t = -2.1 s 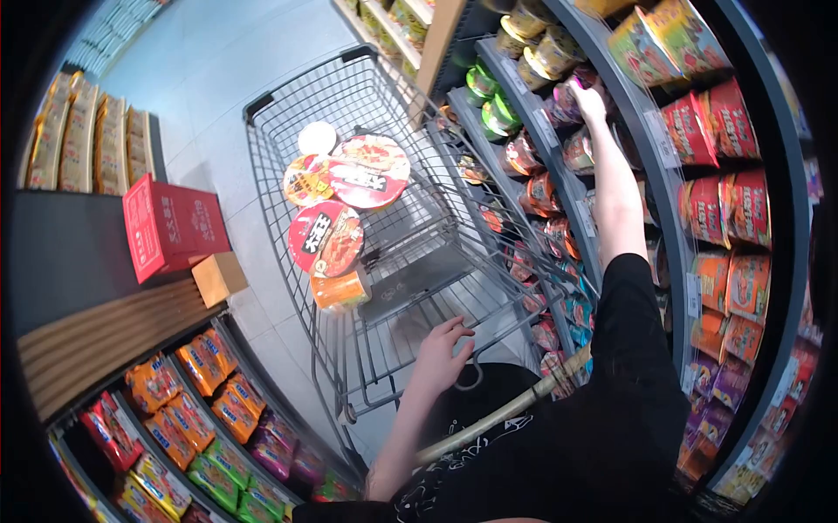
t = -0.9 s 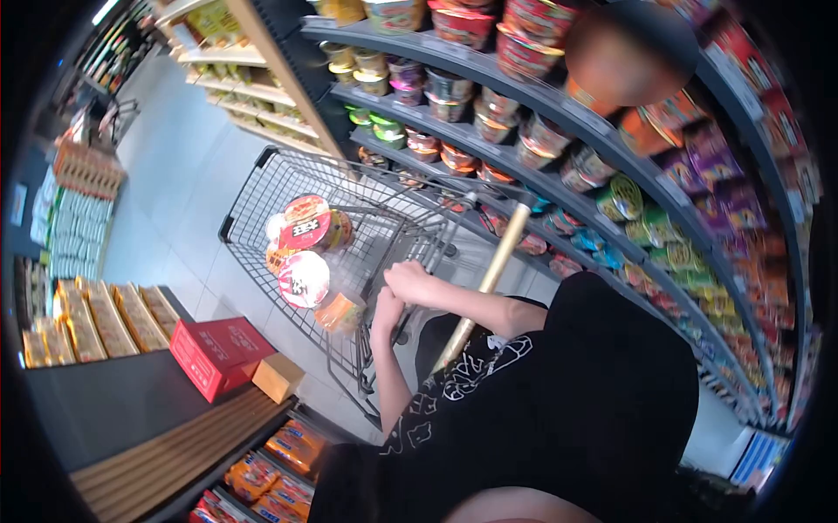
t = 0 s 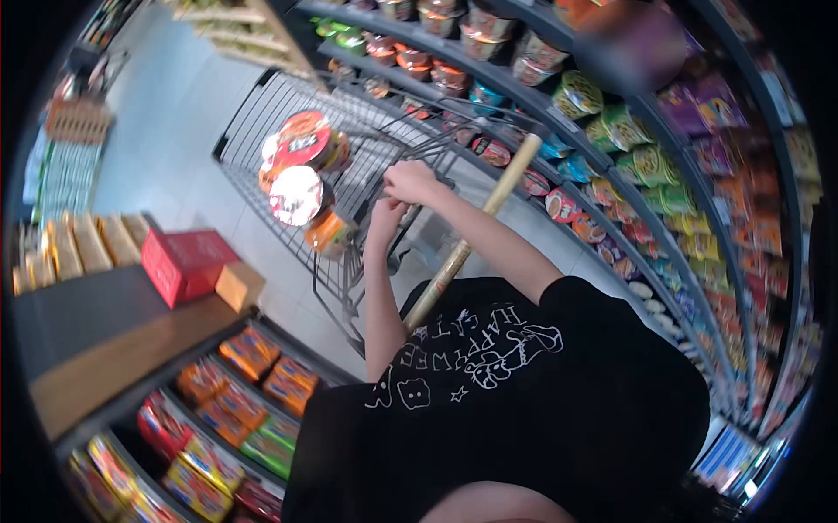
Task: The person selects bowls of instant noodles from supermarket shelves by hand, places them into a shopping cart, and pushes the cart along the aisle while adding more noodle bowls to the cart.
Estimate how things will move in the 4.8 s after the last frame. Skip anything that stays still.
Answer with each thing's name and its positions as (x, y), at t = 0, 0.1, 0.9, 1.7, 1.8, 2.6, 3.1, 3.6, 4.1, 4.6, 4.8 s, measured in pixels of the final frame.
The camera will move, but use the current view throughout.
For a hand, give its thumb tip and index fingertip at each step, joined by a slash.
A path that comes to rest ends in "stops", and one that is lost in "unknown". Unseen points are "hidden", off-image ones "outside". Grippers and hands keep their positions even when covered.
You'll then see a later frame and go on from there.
wire shopping cart: (356, 190) (370, 193) (433, 212) (435, 187) (433, 187) (427, 196) (426, 192) (429, 177) (428, 175) (431, 198) (431, 198)
red noodle bowl with orange lid picture: (304, 140) (304, 140) (304, 140) (304, 140) (304, 140) (304, 140) (304, 140) (304, 140) (378, 148) (477, 156) (590, 173)
red and white noodle bowl: (299, 196) (299, 196) (364, 226) (335, 205) (322, 196) (308, 167) (309, 166) stops
left hand: (407, 202)/(407, 207) (418, 214)/(417, 217) (357, 245)/(370, 244) (325, 229)/(327, 230) (314, 222)/(316, 222) (302, 187)/(307, 187) (306, 183)/(314, 187) (402, 206)/(402, 209) (367, 165)/(379, 169) (416, 185)/(424, 193) (489, 210)/(493, 227)
right hand: (389, 192)/(394, 187) (402, 203)/(406, 198) (460, 256)/(463, 244) (459, 253)/(460, 245) (458, 257)/(461, 246) (455, 251)/(454, 238) (455, 252)/(454, 238) (457, 250)/(457, 245) (456, 248)/(453, 241) (467, 206)/(500, 142) (534, 206)/(559, 136)

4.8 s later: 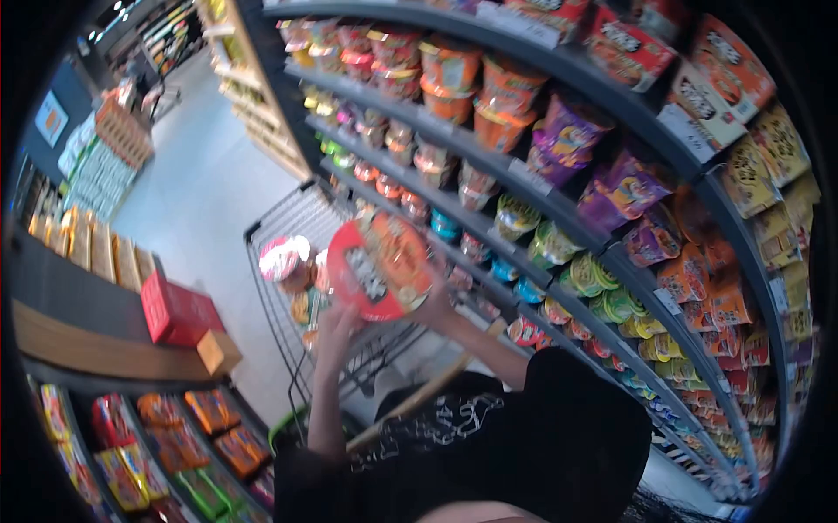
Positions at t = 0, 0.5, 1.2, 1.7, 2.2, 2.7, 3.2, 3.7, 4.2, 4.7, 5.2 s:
red noodle bowl with orange lid picture: (380, 268) (517, 51) outside outside outside stops
red and white noodle bowl: (284, 259) (284, 259) (284, 259) (284, 259) (284, 259) (280, 262) (286, 262) (313, 266) (336, 282) (333, 301) (336, 304)
left hand: (352, 305)/(360, 320) (422, 329)/(415, 327) (423, 332)/(416, 325) (422, 333)/(415, 329) (415, 326)/(412, 320) (288, 277)/(298, 289) (285, 271)/(291, 274) (301, 292)/(309, 296) (298, 317)/(307, 319) (322, 328)/(294, 299) (350, 324)/(294, 308)
right hand: (385, 304)/(413, 247) (523, 95)/(593, 43) outside outside (398, 179)/(397, 147) (373, 352)/(367, 341) (372, 354)/(365, 338) (361, 337)/(364, 292) (348, 323)/(371, 262) (363, 297)/(350, 279) (362, 300)/(364, 267)

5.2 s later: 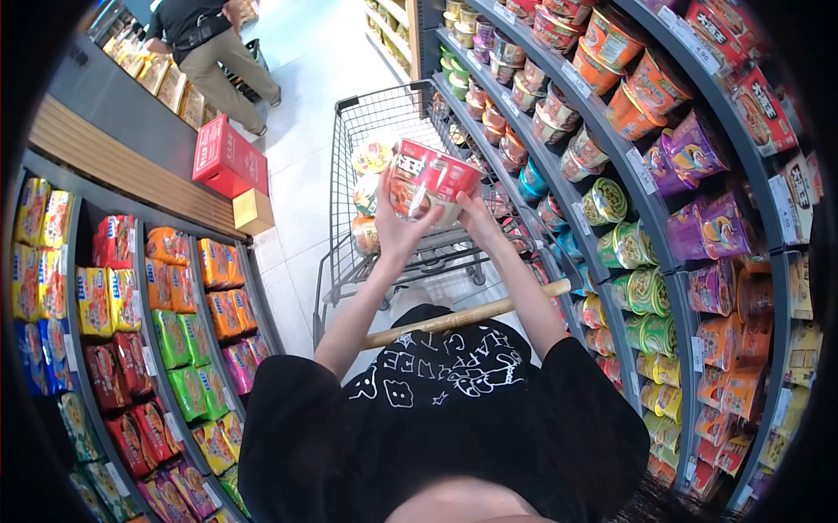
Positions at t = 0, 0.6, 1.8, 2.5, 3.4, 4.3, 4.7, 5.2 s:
wire shopping cart: (403, 203) (403, 203) (403, 203) (417, 208) (410, 210) (426, 191) (430, 195) (438, 208)
red and white noodle bowl: (431, 184) (622, 98) hidden hidden hidden hidden hidden hidden
orange and green noodle bowl: (367, 235) (367, 235) (367, 235) (367, 235) (376, 231) (373, 232) (382, 234) (387, 237)
left hand: (438, 208)/(388, 167) (447, 227)/(453, 215) (448, 225)/(454, 221) (444, 247)/(443, 232) (386, 246)/(357, 230) (392, 238)/(354, 233) (393, 242)/(354, 241) (394, 242)/(361, 226)
right hand: (456, 193)/(466, 167) (616, 140)/(648, 125) unknown

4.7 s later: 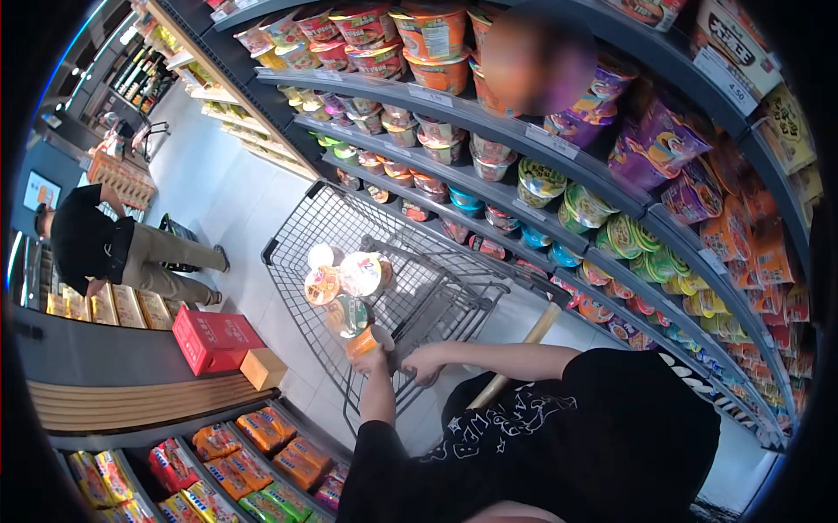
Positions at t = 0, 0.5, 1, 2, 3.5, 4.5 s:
wire shopping cart: (380, 301) (396, 313) (412, 379) (486, 429) (658, 451) (658, 451)
orange and green noodle bowl: (369, 345) (373, 355) (425, 368) (512, 413) (638, 448) (795, 307)
left hand: (383, 344)/(352, 364) (381, 354)/(347, 357) (433, 382)/(401, 359) (515, 423)/(513, 404) (648, 455)/(618, 467) (633, 445)/(626, 435)
right hand: (420, 384)/(410, 373) (422, 383)/(408, 376) (427, 367)/(426, 320) (513, 407)/(508, 374) (648, 451)/(636, 411) (789, 316)/(806, 303)

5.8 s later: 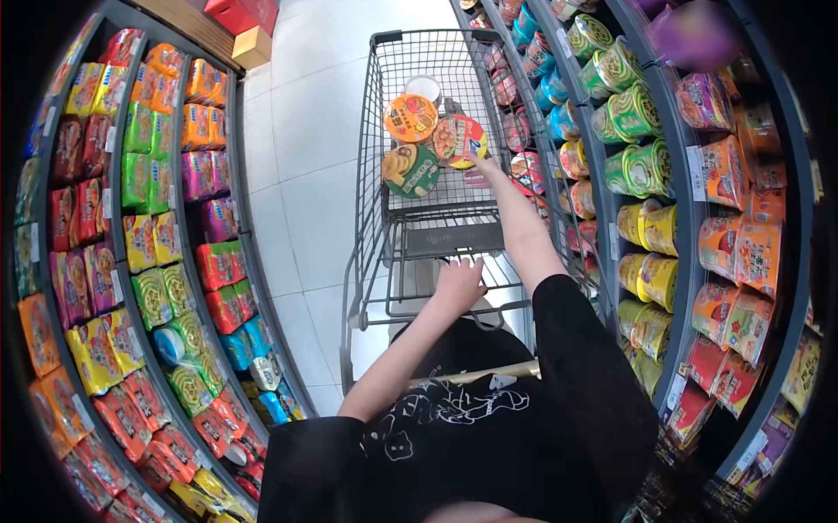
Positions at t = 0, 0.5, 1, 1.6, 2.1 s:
wire shopping cart: (439, 190) (448, 181) (439, 173) stops
red and yellow noodle bowl: (460, 141) (464, 145) (487, 245) (502, 321) (674, 480)
left hand: (482, 288)/(478, 262) (484, 283)/(479, 253) (456, 194)/(469, 200) (450, 254)/(462, 238) (498, 362)/(499, 336)
right hand: (465, 153)/(473, 161) (478, 157)/(476, 164) (540, 262)/(526, 254) (475, 408)/(568, 381) (661, 478)/(673, 494)

